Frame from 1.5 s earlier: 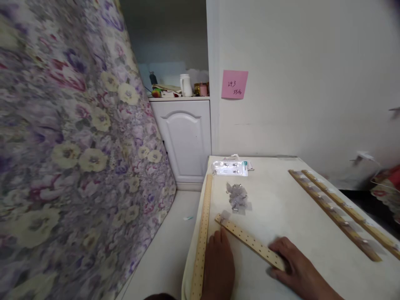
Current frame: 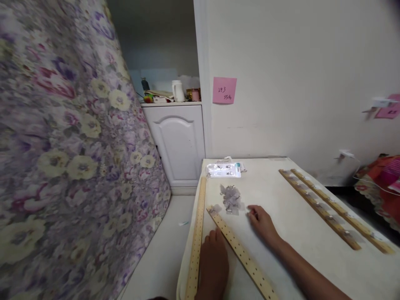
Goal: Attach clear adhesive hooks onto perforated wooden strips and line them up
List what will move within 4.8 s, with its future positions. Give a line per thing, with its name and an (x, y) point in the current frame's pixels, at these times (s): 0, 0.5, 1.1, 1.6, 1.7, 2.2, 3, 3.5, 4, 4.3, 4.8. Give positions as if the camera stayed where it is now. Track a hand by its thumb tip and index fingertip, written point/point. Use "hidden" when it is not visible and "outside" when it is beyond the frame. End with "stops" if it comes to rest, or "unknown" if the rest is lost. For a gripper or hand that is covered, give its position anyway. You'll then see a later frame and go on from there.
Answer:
clear adhesive hook: (242, 207) (242, 206) (222, 221) stops
right hand: (250, 213)/(248, 210) (246, 206)/(249, 209) (225, 216)/(224, 218) (225, 216)/(223, 217) (225, 217)/(223, 217) (225, 219)/(223, 216) (226, 219)/(223, 215) (225, 219)/(223, 216) (225, 221)/(225, 216) (226, 218)/(226, 212) (236, 211)/(237, 207)

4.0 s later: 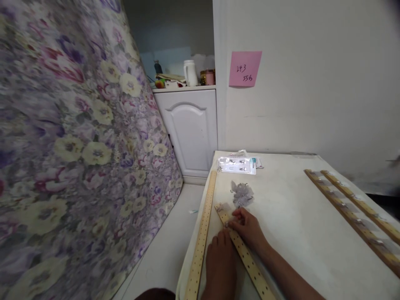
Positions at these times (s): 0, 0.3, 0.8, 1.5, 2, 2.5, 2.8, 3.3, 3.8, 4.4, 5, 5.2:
clear adhesive hook: hidden hidden (244, 209) (246, 224) (242, 241) stops
clear adhesive hook: hidden hidden hidden (252, 211) (252, 211) (252, 211) (252, 211) (252, 211) (252, 211) (252, 211) (256, 212) (259, 218)
left hand: (224, 248)/(228, 231) (223, 248)/(227, 230) (221, 252)/(226, 233) (225, 265)/(232, 245) (228, 270)/(235, 249) (230, 270)/(236, 249) (229, 270)/(235, 248) (230, 269)/(236, 248) (229, 269)/(237, 248) (227, 270)/(235, 248) (232, 270)/(239, 263) (244, 269)/(248, 276)
right hand: (233, 222)/(234, 217) (234, 220)/(235, 213) (247, 213)/(248, 208) (254, 223)/(253, 223) (246, 235)/(245, 231) (246, 239)/(244, 234) (246, 239)/(244, 234) (245, 239)/(244, 234) (243, 240)/(243, 234) (258, 220)/(257, 218) (263, 215)/(266, 219) (269, 223)/(270, 227)

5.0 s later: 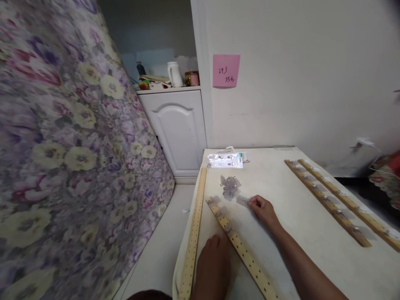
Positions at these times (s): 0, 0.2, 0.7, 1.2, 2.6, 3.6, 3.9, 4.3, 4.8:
clear adhesive hook: (243, 201) (245, 205) (248, 239) (246, 243) (248, 248) (243, 246) stops
left hand: (223, 252)/(229, 246) (232, 248)/(236, 254) (243, 243)/(247, 252) (247, 255)/(250, 262) (246, 261)/(248, 271) (249, 275)/(248, 255) (247, 276)/(248, 255) (246, 276)/(248, 257) (243, 279)/(246, 258)
right hand: (248, 202)/(251, 206) (253, 208)/(255, 211) (263, 246)/(259, 249) (267, 249)/(255, 249) (251, 244)/(252, 243) (249, 243)/(245, 238) stops

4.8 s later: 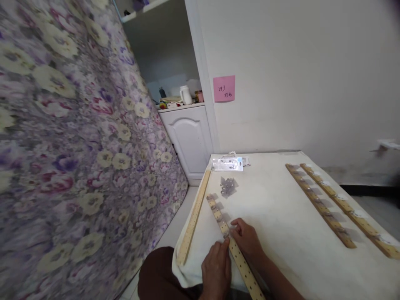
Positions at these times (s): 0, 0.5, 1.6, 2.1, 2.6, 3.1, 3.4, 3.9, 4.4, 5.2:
clear adhesive hook: hidden hidden hidden hidden (259, 237) (257, 242) (257, 242) (249, 261) (246, 264) (237, 264)
clear adhesive hook: hidden hidden hidden (243, 199) (245, 221) stops
clear adhesive hook: hidden hidden hidden (248, 200) (254, 224) stops
clear adhesive hook: hidden hidden (231, 182) (243, 192) (248, 202) stops
left hand: (224, 256)/(229, 241) (223, 256)/(228, 241) (229, 191)/(231, 185) (243, 215)/(247, 205) (246, 242)/(250, 229) (246, 281)/(251, 286) (246, 284)/(253, 290) (251, 269)/(246, 245) (248, 267)/(242, 252) (240, 270)/(237, 257)
right hand: (234, 230)/(231, 227) (233, 230)/(231, 226) (239, 221)/(236, 220) (252, 223)/(251, 226) (271, 232)/(267, 229) (263, 240)/(256, 233) (265, 241)/(260, 239) (258, 255)/(253, 255) (257, 254)/(253, 248) (247, 264)/(245, 259)

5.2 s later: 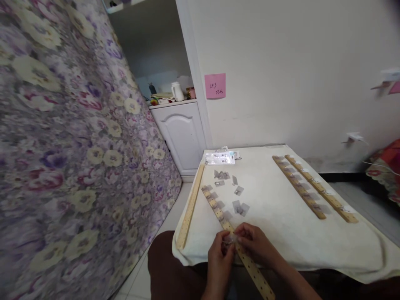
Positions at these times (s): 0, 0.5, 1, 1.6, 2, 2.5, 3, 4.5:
clear adhesive hook: (231, 238) (228, 232) (229, 234) (232, 232) (233, 232) (232, 233) (232, 234) (235, 230)
clear adhesive hook: (237, 206) (237, 206) (237, 206) (237, 206) (237, 206) (237, 206) (237, 206) (247, 208)
left hand: (233, 244)/(230, 235) (229, 237)/(227, 229) (228, 239)/(228, 232) (229, 254)/(233, 238) (228, 256)/(234, 239) (228, 258)/(234, 240) (227, 259)/(234, 241) (227, 256)/(232, 243)
right hand: (239, 239)/(237, 236) (237, 228)/(231, 227) (238, 227)/(233, 224) (239, 226)/(233, 224) (239, 227)/(233, 225) (235, 230)/(233, 226) (235, 229)/(234, 225) (259, 209)/(255, 206)

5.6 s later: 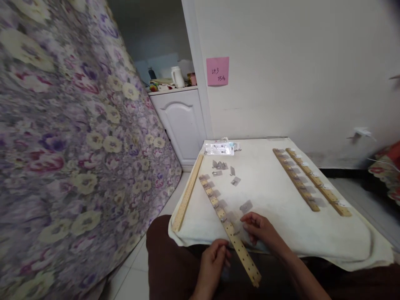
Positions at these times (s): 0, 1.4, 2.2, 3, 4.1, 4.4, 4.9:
clear adhesive hook: (238, 225) (237, 233) stops
left hand: (228, 245)/(230, 245) (230, 236)/(238, 247) stops
right hand: (244, 225)/(243, 222) (241, 231)/(239, 227) (240, 232)/(239, 228) (244, 225)/(244, 225) (237, 229)/(241, 229) stops

